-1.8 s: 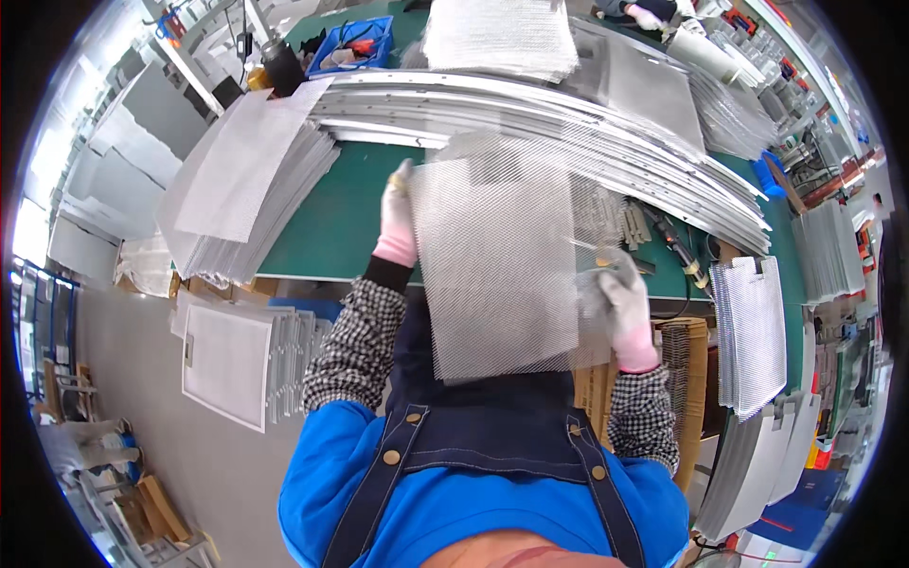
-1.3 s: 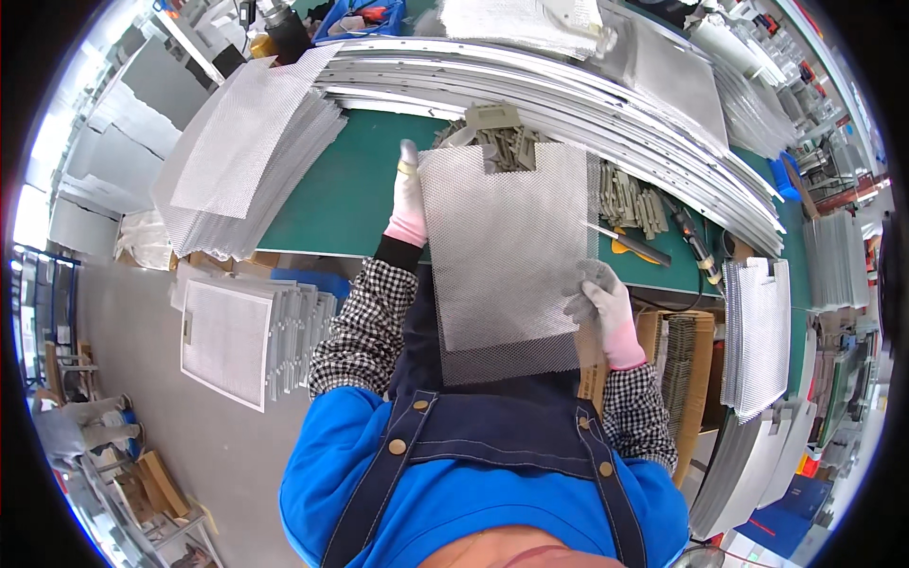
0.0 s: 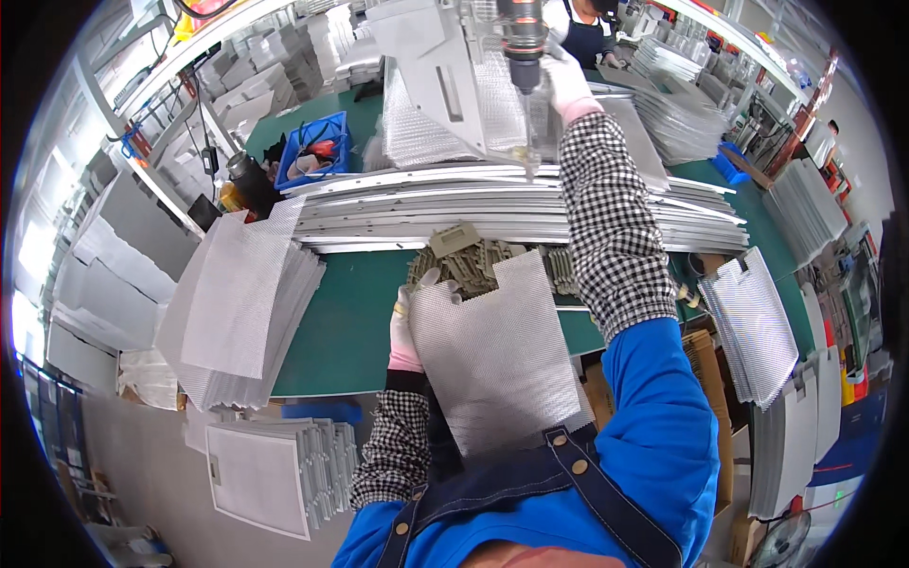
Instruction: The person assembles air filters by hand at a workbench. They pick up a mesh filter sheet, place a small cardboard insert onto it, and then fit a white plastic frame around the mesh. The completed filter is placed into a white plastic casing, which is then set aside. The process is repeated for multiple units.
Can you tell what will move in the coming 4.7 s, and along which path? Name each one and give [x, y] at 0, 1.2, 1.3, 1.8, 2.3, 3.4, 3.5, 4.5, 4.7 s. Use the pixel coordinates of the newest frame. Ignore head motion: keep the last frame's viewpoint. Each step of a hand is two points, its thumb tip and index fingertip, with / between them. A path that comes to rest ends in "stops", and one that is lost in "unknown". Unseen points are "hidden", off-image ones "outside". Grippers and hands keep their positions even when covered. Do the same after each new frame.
shiny metal mesh sheet: [476, 102] [496, 370] hidden hidden hidden hidden hidden hidden hidden
thin metal mesh sheet: [632, 135] [632, 135] [632, 135] [632, 135] [612, 130] [641, 128] [685, 125] [500, 371] hidden
left hand: [398, 288]/[435, 276] [383, 286]/[437, 271] [383, 288]/[431, 273] [385, 290]/[427, 274] [376, 292]/[417, 279] [378, 290]/[422, 274] [377, 290]/[422, 273] [382, 283]/[434, 269] [366, 315]/[374, 290]
right hand: [530, 50]/[527, 44] [562, 346]/[556, 335] [558, 352]/[552, 345] [635, 153]/[659, 144] [645, 131]/[648, 126] [679, 128]/[681, 115] [698, 147]/[694, 129] [567, 351]/[558, 330] [560, 356]/[550, 337]

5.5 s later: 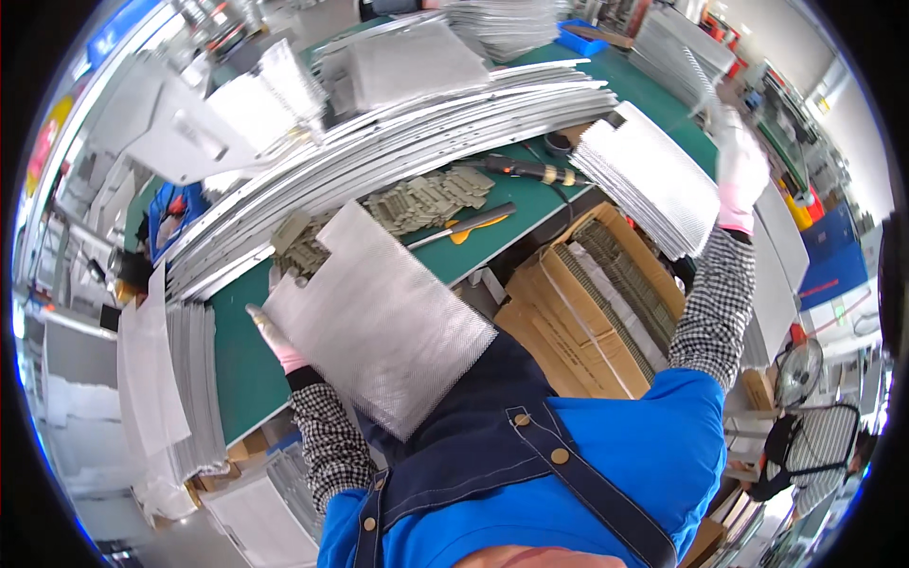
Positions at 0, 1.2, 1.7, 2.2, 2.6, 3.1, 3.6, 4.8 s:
stack of notched metal mesh sheets: [378, 321] [376, 336] [383, 330] [287, 328] [342, 304] [337, 304] [288, 312] [392, 335]
coarse metal mesh sheet: [706, 106] [355, 347] [356, 341] hidden hidden hidden hidden hidden
left hand: [251, 305]/[272, 283] [239, 313]/[277, 271] [241, 316]/[277, 282] [139, 359]/[157, 317] [206, 307]/[214, 278] [190, 356]/[208, 312] [126, 351]/[128, 309] [286, 336]/[317, 286]
right hand: [725, 129]/[727, 111] [412, 252]/[398, 246] [417, 248]/[408, 242] [386, 310]/[371, 267] [431, 300]/[424, 279] [417, 285]/[406, 259] [431, 308]/[404, 271] [462, 182]/[479, 167]

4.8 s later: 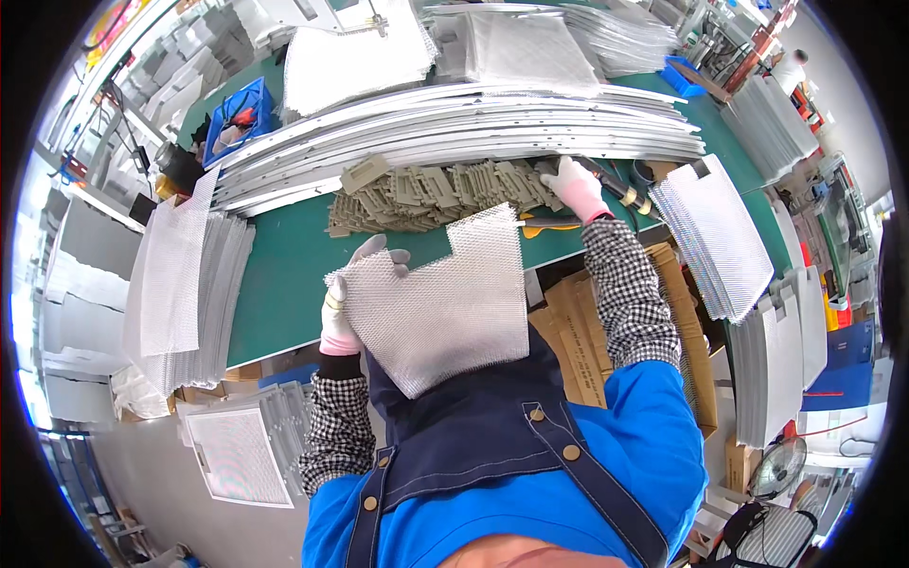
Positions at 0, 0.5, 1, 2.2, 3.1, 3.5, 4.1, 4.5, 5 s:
small olive-gray handle insert: [548, 182] [455, 184] [417, 222] [416, 230] [427, 242] [429, 242] [417, 235] stops
left hand: [338, 282]/[379, 239] [344, 262]/[385, 228] [336, 270]/[382, 230] [407, 264]/[382, 228] [424, 268]/[427, 238] [400, 262]/[400, 221] [341, 231]/[353, 224] [345, 243]/[354, 230] [340, 245]/[351, 233]
right hand: [543, 179]/[562, 169] [470, 191]/[464, 167] [435, 213]/[425, 201] [435, 219]/[417, 203] [453, 245]/[441, 226] [470, 237]/[459, 221] [490, 132]/[492, 128] [554, 130]/[555, 112] [630, 97]/[628, 73]

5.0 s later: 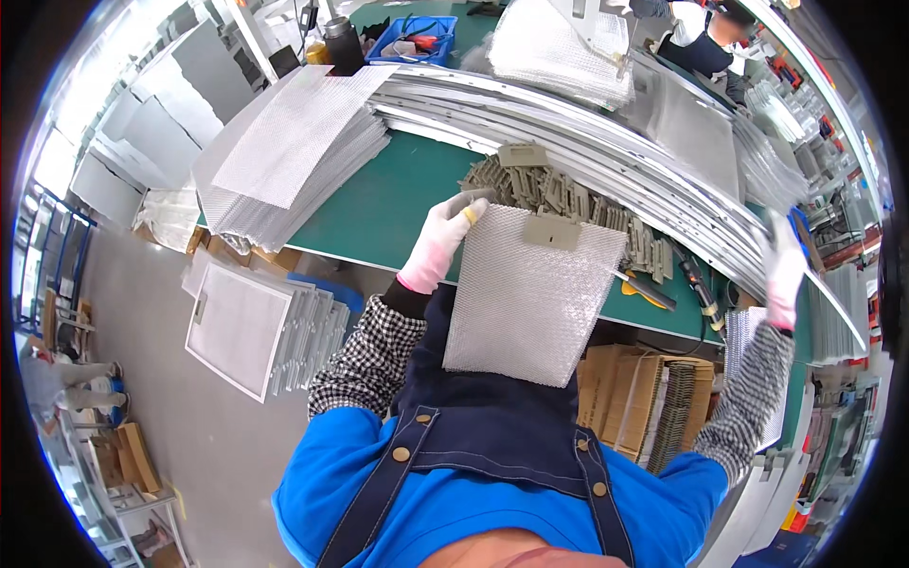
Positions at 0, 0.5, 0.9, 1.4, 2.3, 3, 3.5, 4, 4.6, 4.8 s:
stack of notched metal mesh sheets: [528, 295] [543, 312] [532, 312] [538, 318] [534, 316] [539, 314] [549, 299] [520, 310] [510, 291] [514, 292]
small olive-gray handle insert: [551, 231] [574, 270] [559, 272] [562, 287] [549, 281] [542, 276] [533, 243] [515, 250] [497, 221] [509, 222]
long silver-white frame strip: [582, 149] [502, 187] [520, 244] [536, 264] [550, 261] [546, 258] [544, 217] [523, 225] [504, 198] [514, 198]
left hand: [480, 201]/[490, 197] [501, 242]/[506, 235] [483, 256]/[479, 247] [504, 272]/[484, 258] [474, 268]/[466, 238] [482, 269]/[497, 235] [463, 224]/[451, 216] [470, 233]/[454, 224] [454, 209]/[439, 207] [445, 214]/[434, 209]
right hand: [759, 230]/[768, 210] [668, 271]/[671, 251] [566, 263]/[565, 243] [568, 284]/[567, 266] [647, 287]/[647, 272] [624, 294]/[626, 274] [644, 248]/[643, 244] [598, 334]/[596, 320] [582, 284]/[579, 268] [583, 320]/[581, 305]

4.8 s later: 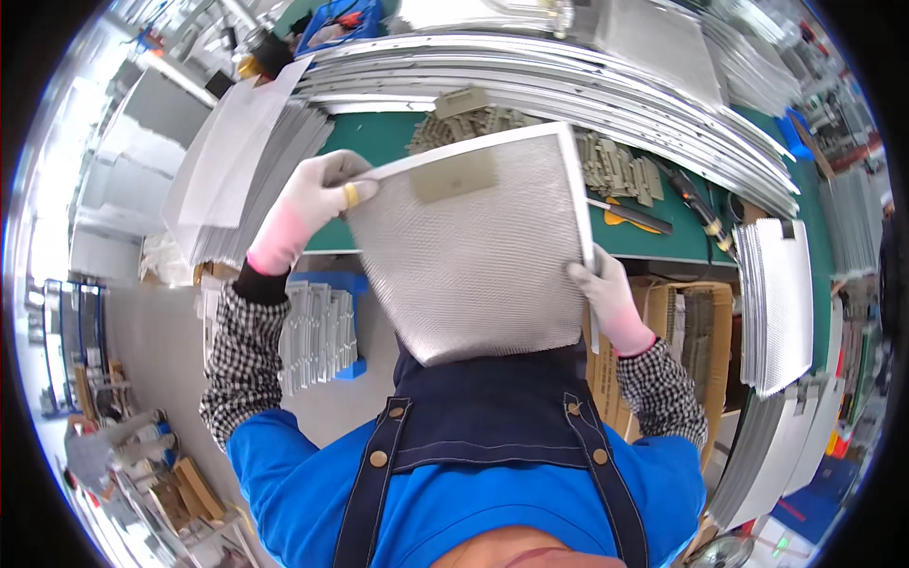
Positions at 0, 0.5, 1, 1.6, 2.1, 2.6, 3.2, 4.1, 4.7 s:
stack of notched metal mesh sheets: [476, 248] [528, 228] [565, 197] [622, 117] [496, 282] [444, 285] [444, 297] [465, 300] [473, 293]
small olive-gray handle insert: [453, 176] [556, 138] [637, 100] hidden [481, 169] [343, 310] [345, 327] hidden hidden
long silver-white frame strip: [452, 149] [554, 115] [643, 79] [460, 65] [379, 241] [326, 314] [331, 339] [344, 336] [353, 321]
left hand: [375, 188]/[370, 184] [446, 223]/[445, 220] [461, 230]/[470, 223] [432, 158]/[435, 130] [412, 300]/[417, 281] [429, 226]/[430, 209] [454, 245]/[453, 226] [495, 241]/[479, 225] [524, 241]/[518, 218]
right hand: [565, 263]/[563, 246] [617, 258]/[608, 242] [663, 242]/[649, 222] [758, 181]/[746, 154] [524, 226]/[522, 212] [502, 223]/[498, 208] [479, 237]/[486, 232] [590, 249]/[589, 238] [590, 249]/[590, 241]

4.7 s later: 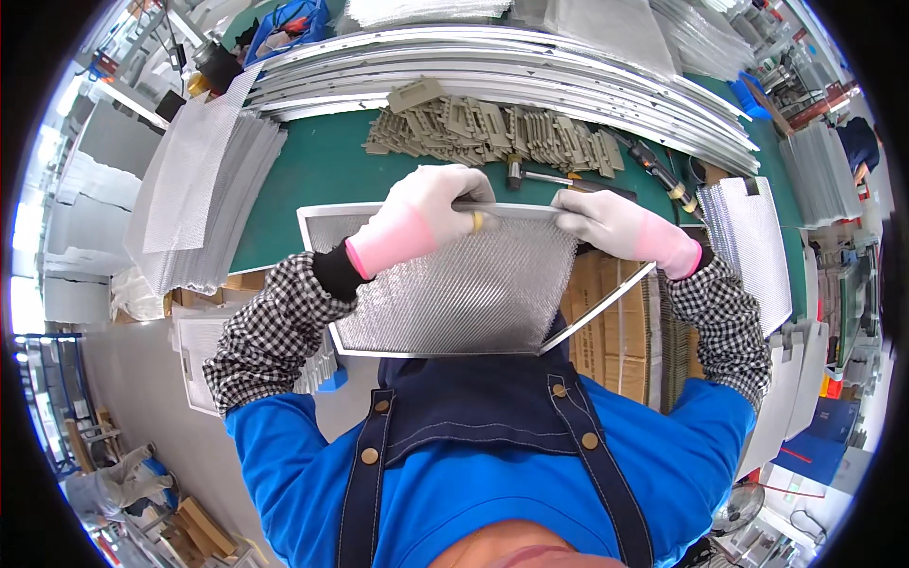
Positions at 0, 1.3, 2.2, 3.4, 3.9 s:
stack of notched metal mesh sheets: [447, 284] [444, 292] [432, 308] [320, 291] [347, 278]
small olive-gray handle insert: hidden hidden [357, 364] [442, 205] [477, 216]
long silver-white frame strip: [331, 329] [344, 342] [343, 367] [456, 201] [487, 218]
left hand: [492, 224]/[483, 203] [495, 217]/[512, 195] [469, 248]/[468, 200] [150, 227]/[163, 165] [209, 182]/[224, 162]
right hand: [559, 225]/[557, 217] [525, 236]/[523, 241] [499, 239]/[495, 233] [342, 443]/[326, 408] [400, 364]/[381, 315]

